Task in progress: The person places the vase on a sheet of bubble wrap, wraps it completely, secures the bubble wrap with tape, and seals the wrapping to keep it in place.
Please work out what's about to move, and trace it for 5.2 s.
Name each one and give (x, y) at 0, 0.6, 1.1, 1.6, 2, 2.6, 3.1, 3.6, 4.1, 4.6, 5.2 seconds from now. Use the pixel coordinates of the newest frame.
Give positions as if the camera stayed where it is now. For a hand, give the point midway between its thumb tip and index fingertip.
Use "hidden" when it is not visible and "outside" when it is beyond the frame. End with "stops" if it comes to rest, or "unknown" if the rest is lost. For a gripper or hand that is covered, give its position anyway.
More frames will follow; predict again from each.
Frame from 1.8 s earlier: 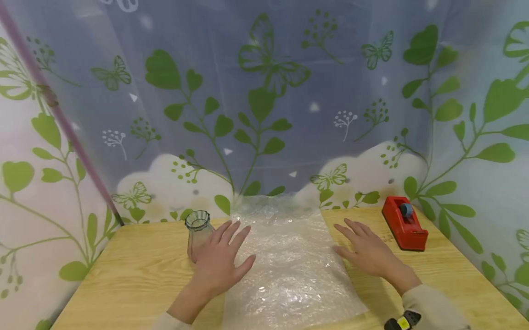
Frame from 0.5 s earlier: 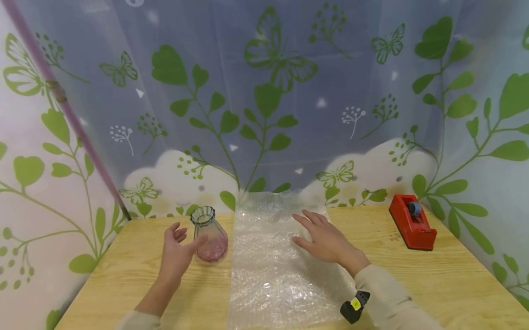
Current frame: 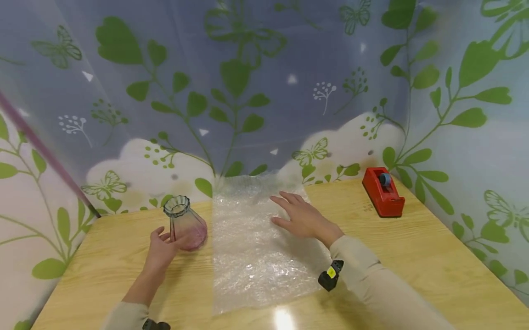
pink and blue glass vase: (186, 225) (186, 225) (186, 224) (179, 222) (176, 211) (217, 207) (239, 208) (256, 217) (263, 227) stops
left hand: (180, 229) (190, 231) (191, 231) (187, 229) (187, 219) (218, 213) (233, 213) (245, 219) (252, 225) (256, 228) (249, 227)
right hand: (272, 206) (270, 207) (266, 209) (269, 209) (276, 205) (289, 199) (292, 199) (280, 208) (277, 217) (289, 224) (292, 225)

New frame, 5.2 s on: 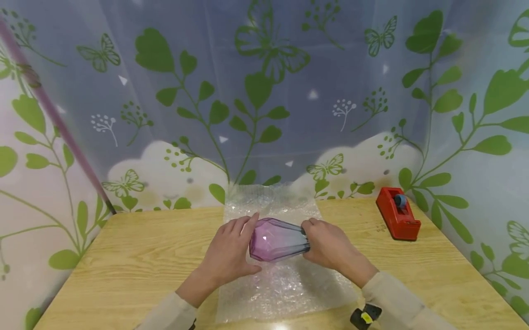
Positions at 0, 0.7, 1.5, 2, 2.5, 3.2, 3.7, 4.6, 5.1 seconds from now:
pink and blue glass vase: (280, 239) (282, 245) (285, 246) (288, 249) (289, 262) (292, 283) stops
left hand: (260, 237) (265, 242) (268, 241) (272, 246) (275, 263) (278, 282) (282, 284) (280, 283) (277, 281)
right hand: (304, 239) (305, 241) (281, 240) (280, 245) (281, 262) (289, 272) (286, 283) stops

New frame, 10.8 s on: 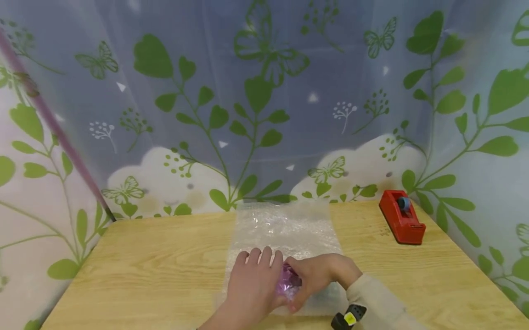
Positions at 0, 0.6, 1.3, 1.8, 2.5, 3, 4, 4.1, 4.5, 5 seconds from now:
sheet of bubble wrap: (285, 259) (284, 262) (279, 266) (281, 263) (279, 264) (280, 264) (280, 267) (279, 268) stops
left hand: (283, 272) (280, 273) (278, 288) (281, 288) (277, 281) (281, 282) (275, 280) (276, 281) (276, 283) (280, 282)
right hand: (285, 281) (289, 283) (283, 276) (288, 280) (282, 269) (280, 274) (283, 284) (283, 285) (280, 292) (280, 278)

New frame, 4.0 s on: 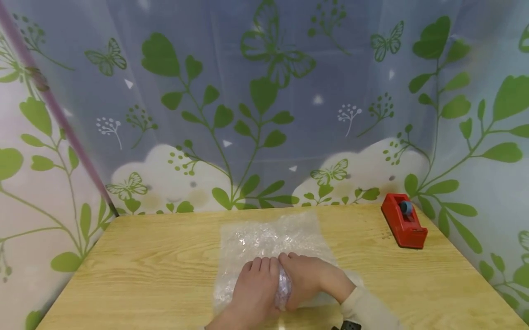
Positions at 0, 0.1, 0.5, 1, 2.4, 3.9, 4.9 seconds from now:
sheet of bubble wrap: (280, 267) (279, 268) (277, 271) (279, 271) (280, 282) stops
left hand: (276, 279) (276, 280) (277, 283) (280, 282) (278, 304) (277, 290) (275, 291)
right hand: (283, 284) (283, 285) (280, 291) (281, 278) (284, 303) (283, 293) (280, 268)

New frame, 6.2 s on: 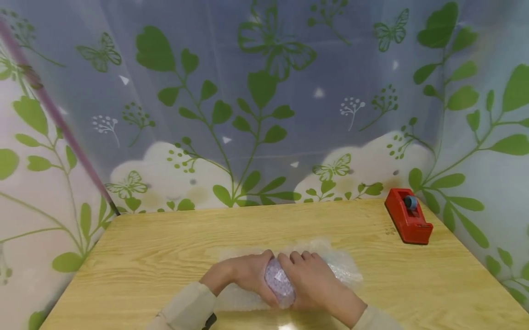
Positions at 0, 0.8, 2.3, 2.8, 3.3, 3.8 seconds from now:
pink and blue glass vase: (289, 280) (285, 290) (285, 281) (286, 279) (286, 275) (283, 271)
sheet of bubble wrap: (286, 277) (284, 290) (280, 282) (283, 278) (285, 275) (283, 271)
left hand: (277, 279) (275, 289) (272, 283) (273, 279) stops
right hand: (281, 276) (285, 291) (283, 281) (280, 268) stops

